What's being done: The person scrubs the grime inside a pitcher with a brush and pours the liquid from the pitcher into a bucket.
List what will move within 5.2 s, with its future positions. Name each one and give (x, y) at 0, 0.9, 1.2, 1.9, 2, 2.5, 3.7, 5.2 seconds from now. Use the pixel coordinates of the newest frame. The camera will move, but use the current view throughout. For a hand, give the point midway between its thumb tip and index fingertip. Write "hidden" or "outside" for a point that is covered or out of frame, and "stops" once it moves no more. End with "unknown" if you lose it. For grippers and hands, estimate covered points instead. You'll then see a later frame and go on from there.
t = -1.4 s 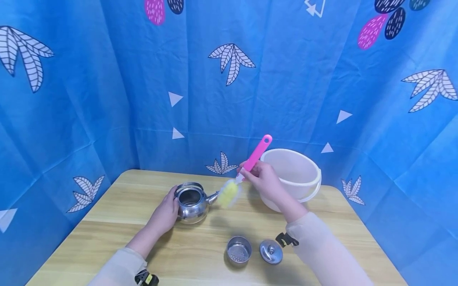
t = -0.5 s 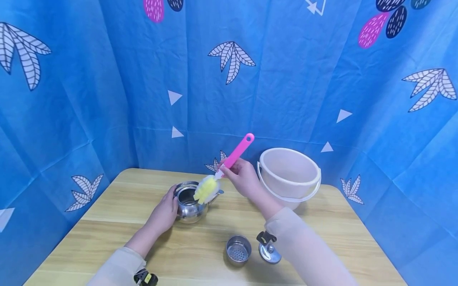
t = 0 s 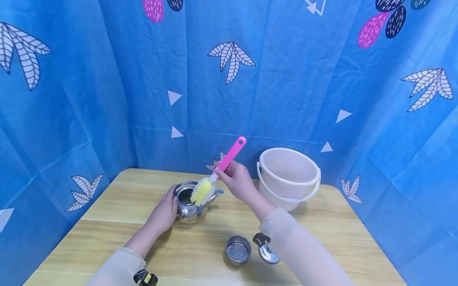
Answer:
pink-handled yellow sponge brush: (219, 169) (212, 169) (212, 171) (208, 174) (207, 175) (204, 175) (197, 177) (194, 182)
right hand: (211, 170) (204, 170) (203, 171) (199, 176) (198, 177) (195, 179) (188, 181) (186, 185)

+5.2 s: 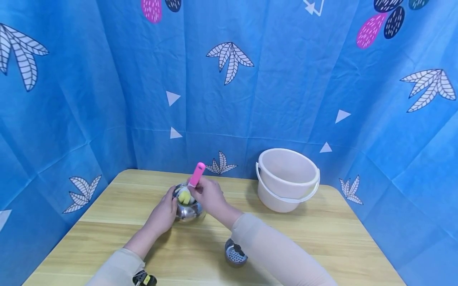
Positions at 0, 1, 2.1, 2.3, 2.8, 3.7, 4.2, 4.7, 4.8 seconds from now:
pink-handled yellow sponge brush: (192, 183) (187, 185) (186, 182) (186, 181) (188, 177) (190, 174) (191, 173) stops
right hand: (184, 186) (180, 188) (180, 188) (180, 187) (181, 183) (182, 180) (181, 179) stops

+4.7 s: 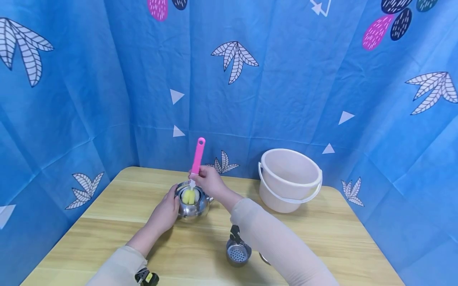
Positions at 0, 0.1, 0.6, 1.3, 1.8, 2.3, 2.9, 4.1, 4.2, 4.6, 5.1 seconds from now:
pink-handled yellow sponge brush: (195, 171) (196, 170) (198, 170) (201, 172) (203, 172) (203, 174) (203, 175) (202, 176) (202, 176) (199, 178) (194, 180)
right hand: (186, 175) (187, 175) (188, 173) (191, 174) (192, 176) (192, 177) (191, 178) (190, 180) (190, 180) (189, 182) (186, 184)

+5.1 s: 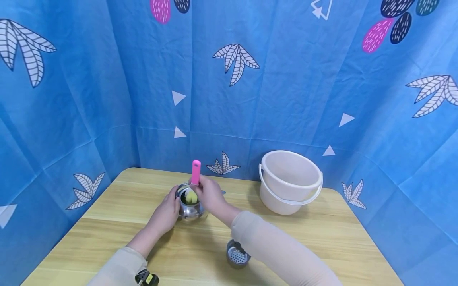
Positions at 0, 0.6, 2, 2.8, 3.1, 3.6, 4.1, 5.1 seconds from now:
pink-handled yellow sponge brush: (195, 181) (194, 180) (199, 173) (201, 172) (202, 173) (202, 175) (201, 177) (193, 182)
right hand: (186, 186) (185, 185) (190, 178) (191, 177) (192, 177) (192, 178) (190, 180) (184, 186)

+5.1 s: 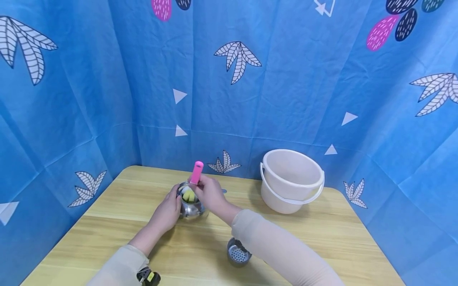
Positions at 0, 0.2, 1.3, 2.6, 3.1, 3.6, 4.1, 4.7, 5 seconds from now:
pink-handled yellow sponge brush: (194, 180) (192, 182) (186, 183) (188, 174) (190, 172) (193, 170) (196, 170) (200, 171) (200, 172)
right hand: (185, 184) (184, 186) (181, 188) (181, 181) (183, 179) (185, 178) (187, 177) stops

